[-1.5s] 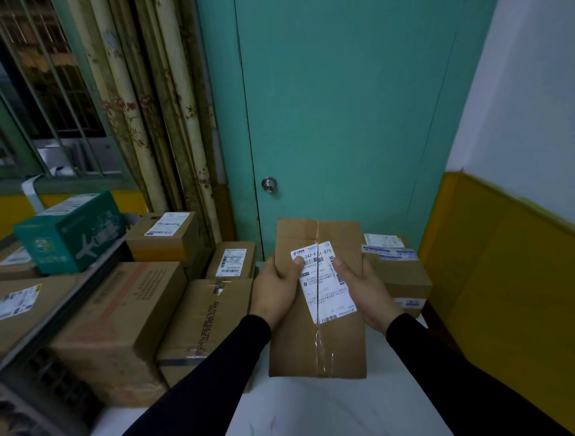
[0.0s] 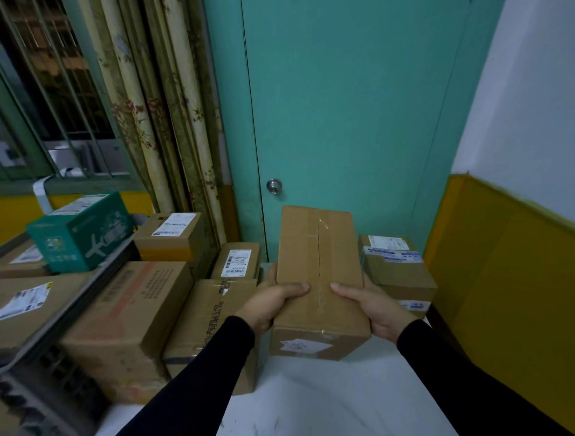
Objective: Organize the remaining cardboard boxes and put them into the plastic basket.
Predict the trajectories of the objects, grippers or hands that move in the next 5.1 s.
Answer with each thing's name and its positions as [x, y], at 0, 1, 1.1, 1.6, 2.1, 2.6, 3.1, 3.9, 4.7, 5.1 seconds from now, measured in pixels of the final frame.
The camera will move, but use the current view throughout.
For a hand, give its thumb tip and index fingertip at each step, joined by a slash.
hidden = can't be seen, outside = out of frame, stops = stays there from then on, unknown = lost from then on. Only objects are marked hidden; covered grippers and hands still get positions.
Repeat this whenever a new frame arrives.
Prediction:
brown cardboard box with red Chinese characters: [321, 283] [321, 294] [321, 296] [320, 293] [310, 272] [278, 259] [243, 276] [214, 293] [228, 267] [292, 237]
left hand: [313, 290]/[297, 268] [305, 256]/[298, 256] [305, 258]/[298, 257] [303, 249]/[299, 253] [286, 257]/[286, 257] [230, 246]/[228, 245] [163, 274]/[179, 282] [165, 292]/[150, 279] [185, 250]/[168, 244] [255, 226]/[248, 220]
right hand: [328, 290]/[331, 271] [339, 255]/[341, 252] [340, 257]/[343, 254] [360, 246]/[340, 249] [350, 261]/[346, 253] [319, 254]/[308, 262] [265, 267]/[274, 260] [231, 288]/[253, 261] [256, 261]/[261, 243] [316, 238]/[326, 226]

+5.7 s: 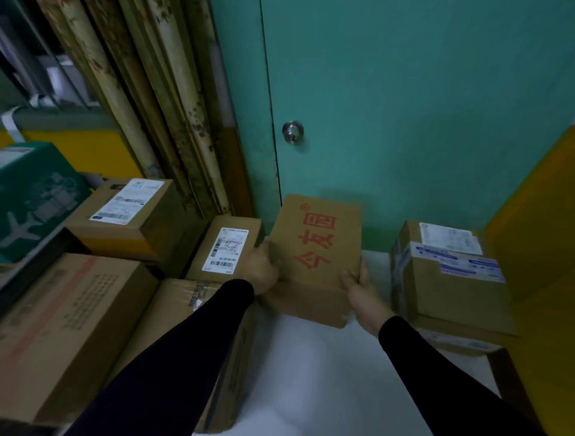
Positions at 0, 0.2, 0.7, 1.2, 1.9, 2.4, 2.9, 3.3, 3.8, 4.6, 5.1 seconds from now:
brown cardboard box with red Chinese characters: [313, 257] [301, 263] [294, 264] stops
cardboard box with blue and white tape: [451, 285] [451, 285] [451, 285] [451, 285] [450, 307] [411, 394] [388, 403] [384, 404] [397, 425] [424, 378] [418, 374]
left hand: [279, 258]/[270, 244] [270, 270]/[267, 255] [276, 280]/[282, 263] [398, 273]/[378, 267] [431, 275]/[422, 286] [405, 409]/[378, 357] [383, 435]/[349, 371] outside/[345, 375] [339, 361]/[352, 380] outside/[376, 375] [397, 431]/[360, 370]
right hand: [344, 271]/[353, 253] [330, 276]/[338, 258] [326, 269]/[343, 260] [502, 293]/[525, 295] [521, 306]/[505, 308] [435, 420]/[454, 381] outside/[425, 385] outside/[424, 386] [514, 422]/[460, 386] outside/[479, 392] outside/[473, 394]

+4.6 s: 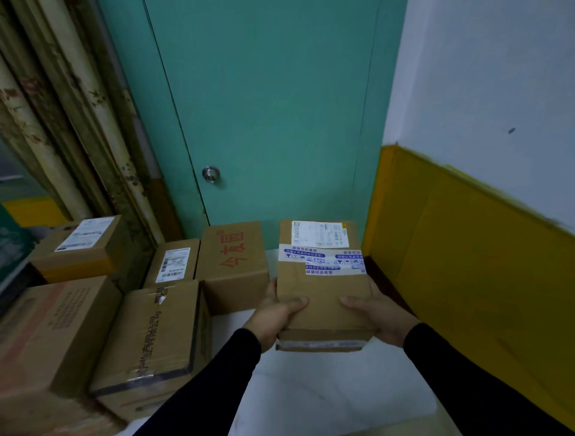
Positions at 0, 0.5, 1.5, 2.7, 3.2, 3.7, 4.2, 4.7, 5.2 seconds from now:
cardboard box with blue and white tape: [323, 284] [318, 282] [310, 312] [317, 290] [318, 294] [323, 288] [321, 280] [315, 279] [307, 291]
left hand: [307, 300]/[292, 282] [302, 293]/[282, 281] [292, 261]/[293, 275] [302, 275]/[293, 275] [307, 277]/[293, 275] [294, 283]/[293, 274] [307, 295]/[290, 266] [295, 264]/[283, 264] [288, 257]/[276, 260]
right hand: [335, 300]/[345, 274] [331, 298]/[341, 274] [322, 261]/[322, 259] [327, 275]/[333, 260] [328, 280]/[336, 262] [367, 248]/[343, 259] [334, 296]/[341, 266] [335, 277]/[342, 260] [324, 255]/[325, 248]

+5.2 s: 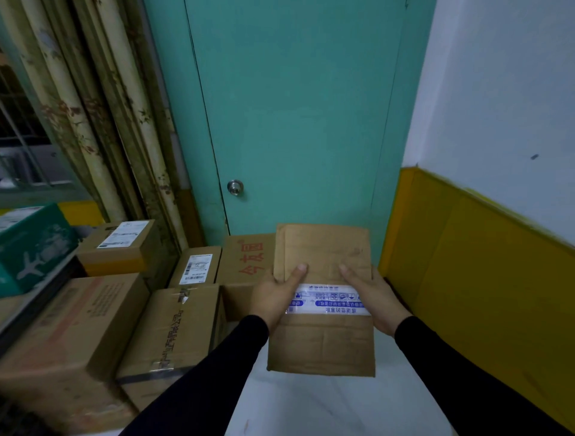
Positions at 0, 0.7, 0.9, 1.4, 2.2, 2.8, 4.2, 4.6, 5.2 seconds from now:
cardboard box with blue and white tape: [323, 299] [314, 284] [315, 279] [337, 282] [334, 256] [328, 289] [326, 282] [331, 258] [333, 266]
left hand: [306, 265]/[294, 267] [282, 255]/[284, 264] [274, 252]/[281, 262] [305, 245]/[326, 261] [328, 278]/[311, 243] [327, 248]/[310, 251] [319, 275]/[306, 261] [326, 279]/[303, 248] [319, 259]/[298, 249]
right hand: [340, 265]/[341, 258] [356, 250]/[351, 240] [350, 250]/[355, 252] [356, 262]/[346, 271] [341, 270]/[348, 249] [341, 250]/[344, 246] [348, 264]/[342, 267] [339, 270]/[348, 257] [346, 268]/[350, 255]

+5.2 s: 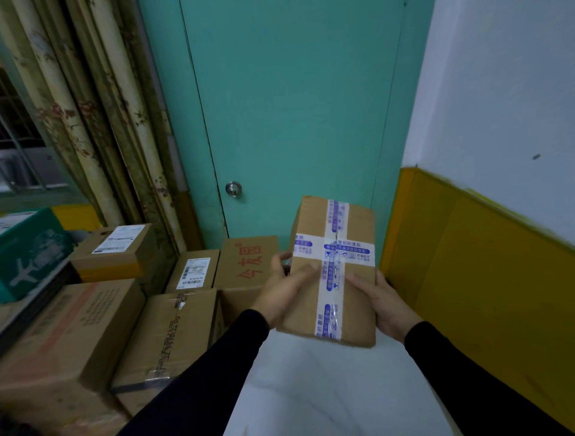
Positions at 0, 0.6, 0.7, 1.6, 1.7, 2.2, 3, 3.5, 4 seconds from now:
cardboard box with blue and white tape: [332, 271] [321, 305] [323, 307] [306, 283] [307, 290] [318, 283] [235, 276] [222, 251] [246, 231]
left hand: [317, 265]/[296, 254] [307, 253]/[307, 266] [309, 254]/[308, 268] [268, 244]/[261, 247] [283, 248]/[264, 241] [269, 236]/[278, 247] [200, 257]/[193, 256] [189, 242]/[185, 233] [223, 225]/[217, 216]
right hand: [345, 274]/[349, 260] [337, 256]/[333, 255] [338, 257]/[333, 257] [338, 249]/[338, 257] [335, 257]/[331, 267] [354, 256]/[339, 264] [264, 250]/[257, 245] [249, 233]/[243, 233] [271, 217]/[265, 214]

